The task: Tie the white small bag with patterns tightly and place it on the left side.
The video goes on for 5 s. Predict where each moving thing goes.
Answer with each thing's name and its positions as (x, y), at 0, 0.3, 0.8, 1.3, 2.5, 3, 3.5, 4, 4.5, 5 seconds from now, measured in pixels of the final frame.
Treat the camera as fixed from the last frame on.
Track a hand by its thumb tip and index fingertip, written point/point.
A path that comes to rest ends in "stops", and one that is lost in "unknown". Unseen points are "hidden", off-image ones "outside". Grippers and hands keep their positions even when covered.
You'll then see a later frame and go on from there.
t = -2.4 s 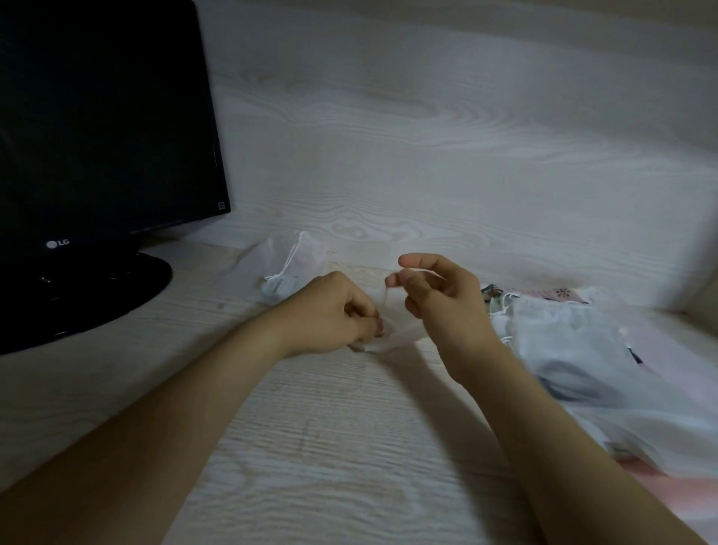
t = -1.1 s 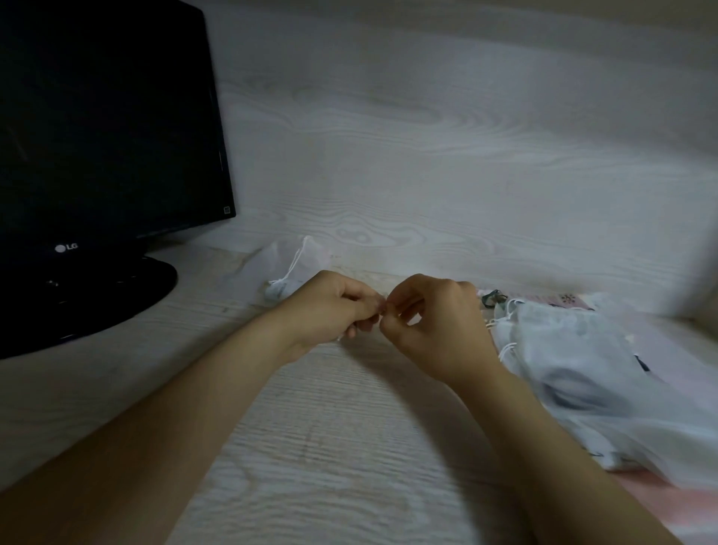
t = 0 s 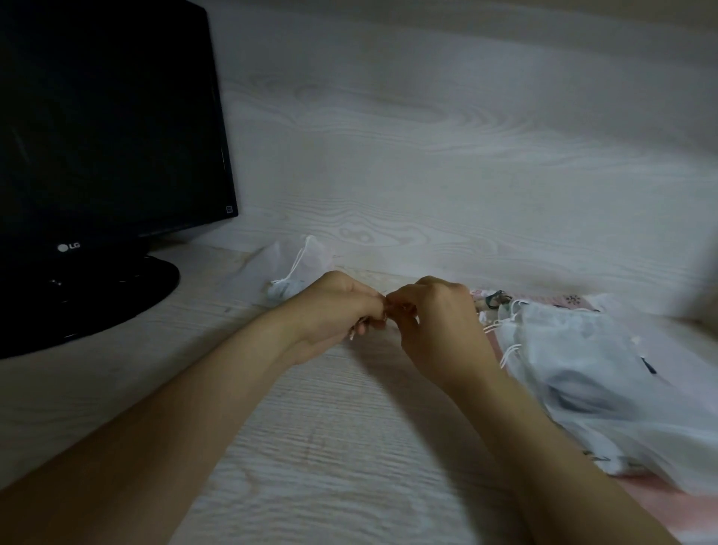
white drawstring bag with pink pattern: (384, 330) (374, 318) (386, 324) (389, 329) (379, 322) (384, 321) (383, 319) (384, 318) (386, 324) (384, 327)
left hand: (379, 322)/(391, 322) (373, 304)/(365, 283) (363, 295)/(359, 295) (392, 316)/(386, 304) (357, 289)/(358, 308) (350, 282)/(339, 302) (342, 282)/(342, 293) (318, 273)/(333, 276) (392, 298)/(396, 296) (385, 309)/(384, 312)
right hand: (391, 309)/(382, 304) (385, 304)/(382, 314) (395, 305)/(388, 306) (396, 311)/(386, 311) (388, 309)/(386, 312) (398, 313)/(397, 304) (414, 309)/(425, 329) (417, 307)/(431, 326) (401, 295)/(399, 299) (401, 300)/(408, 306)

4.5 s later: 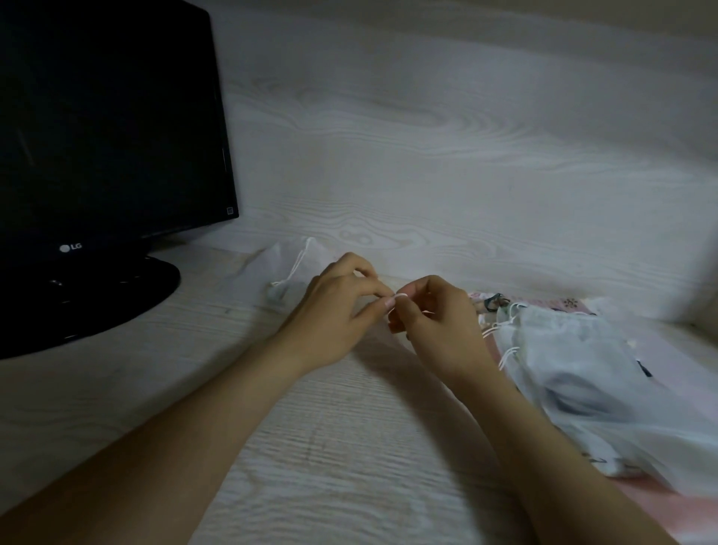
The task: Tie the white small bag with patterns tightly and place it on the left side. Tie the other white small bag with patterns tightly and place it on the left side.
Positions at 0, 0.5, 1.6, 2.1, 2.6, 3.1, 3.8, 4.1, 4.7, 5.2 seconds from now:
white drawstring bag with pink pattern: (386, 326) (385, 330) (316, 268) (283, 274) stops
white drawstring bag with dark round pattern: (579, 371) (579, 371) (579, 371) (579, 371) (579, 371) (579, 371) (576, 367) (570, 360) (381, 308) (386, 297)
left hand: (392, 301)/(396, 299) (385, 312)/(385, 314) (274, 217)/(275, 229) (259, 284)/(271, 257) (286, 294)/(276, 281) (376, 329)/(372, 335) (423, 347)/(419, 344) (418, 351)/(422, 344) (355, 326)/(386, 273) (360, 290)/(364, 286)
right hand: (402, 297)/(399, 301) (402, 303)/(408, 308) (366, 270)/(359, 216) (307, 297)/(324, 255) (298, 298)/(306, 270) (396, 277)/(386, 262) (501, 350)/(507, 313) (506, 329)/(501, 305) (425, 336)/(388, 293) (420, 307)/(421, 286)

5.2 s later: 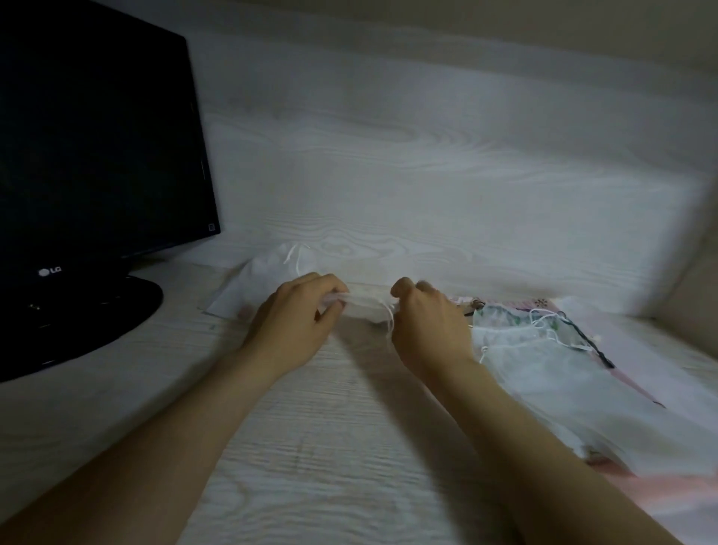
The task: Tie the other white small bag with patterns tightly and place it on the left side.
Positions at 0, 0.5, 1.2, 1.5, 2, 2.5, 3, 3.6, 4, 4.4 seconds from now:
white drawstring bag with dark round pattern: (368, 306) (364, 317) (373, 314) (371, 314) (365, 314) (368, 315) (369, 310) (358, 310) (360, 303) (360, 322)
left hand: (342, 300)/(346, 297) (355, 323)/(350, 314) (346, 298)/(319, 334) (339, 298)/(324, 304) (341, 309)/(333, 323) (332, 314)/(338, 309) (328, 312)/(341, 311) (310, 288)/(319, 303) (302, 276)/(287, 314) (311, 293)/(291, 318)
right hand: (400, 314)/(400, 294) (376, 312)/(381, 306) (398, 308)/(404, 304) (412, 327)/(392, 314) (390, 324)/(392, 322) (406, 323)/(395, 314) (409, 317)/(402, 320) (404, 314)/(391, 308) (433, 299)/(432, 291) (425, 278)/(420, 272)

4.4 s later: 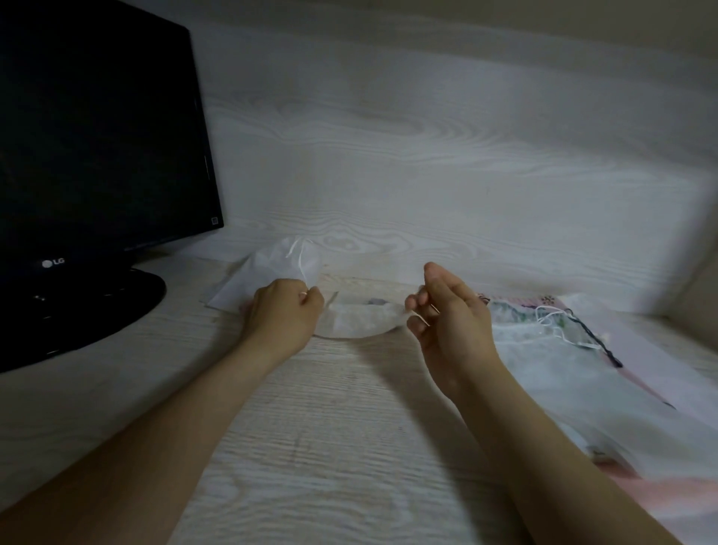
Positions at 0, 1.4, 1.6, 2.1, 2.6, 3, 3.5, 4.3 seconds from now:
white drawstring bag with dark round pattern: (362, 317) (366, 322) (363, 322) (377, 317) (368, 324) (375, 331) (374, 332) (369, 305)
left hand: (312, 288)/(292, 313) (303, 289)/(314, 290) (314, 281)/(324, 273) (368, 294)/(369, 257) (359, 325)/(345, 255) (365, 328)/(351, 246) (364, 325)/(360, 249) (373, 331)/(368, 233)
right hand: (427, 273)/(422, 266) (380, 347)/(395, 359) (369, 359)/(398, 362) (376, 355)/(384, 362) (379, 332)/(379, 345) (397, 331)/(383, 320) (396, 316)/(384, 313) (370, 305)/(364, 318)

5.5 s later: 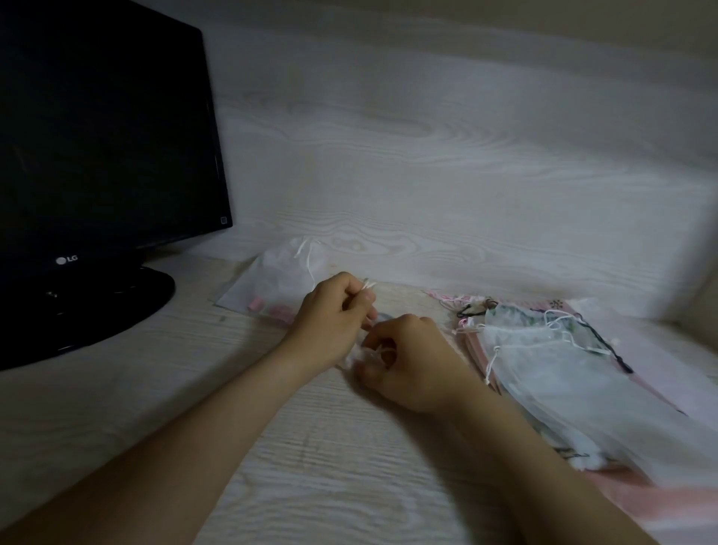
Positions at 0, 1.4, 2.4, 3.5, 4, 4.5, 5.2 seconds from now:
white drawstring bag with dark round pattern: (363, 343) (372, 353) (371, 316) (370, 318) (374, 313) (371, 311) (376, 317)
left hand: (369, 290)/(369, 304) (386, 324)/(381, 353) (363, 329)/(355, 308) (370, 283)/(368, 335) (370, 316)/(367, 339) (355, 308)/(360, 317) (359, 299)/(361, 310)
right hand: (361, 361)/(370, 362) (402, 303)/(391, 271) (381, 317)/(380, 326) (381, 305)/(371, 321) (398, 312)/(390, 319) (392, 328)/(371, 325) (394, 308)/(393, 330)

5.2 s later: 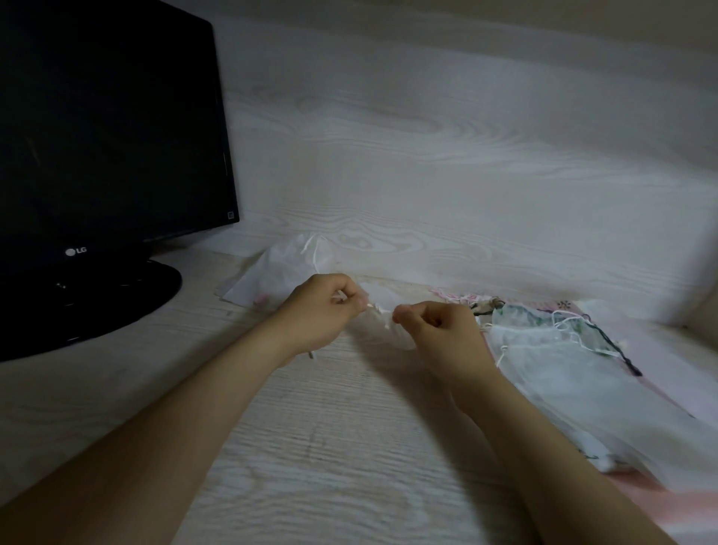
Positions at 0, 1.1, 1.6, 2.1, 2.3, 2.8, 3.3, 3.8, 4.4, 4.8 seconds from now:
white drawstring bag with dark round pattern: (383, 315) (380, 307) (390, 317) (387, 342) (385, 342) (385, 352) (386, 354) (390, 347) (401, 353) (394, 345)
left hand: (365, 296)/(367, 307) (363, 304)/(350, 325) (375, 305)/(362, 326) (395, 304)/(383, 322) (380, 287)/(371, 307) (375, 301)/(382, 322) (386, 305)/(384, 315) (383, 327)/(386, 330) (389, 346)/(395, 352) (384, 328)/(386, 333)
right hand: (401, 306)/(399, 327) (385, 299)/(397, 320) (380, 324)/(392, 349) (386, 327)/(397, 357) (380, 323)/(387, 347) (385, 307)/(385, 312) (397, 313)/(398, 323) (411, 315)/(409, 313) (412, 283)/(404, 287) (423, 303)/(421, 259)

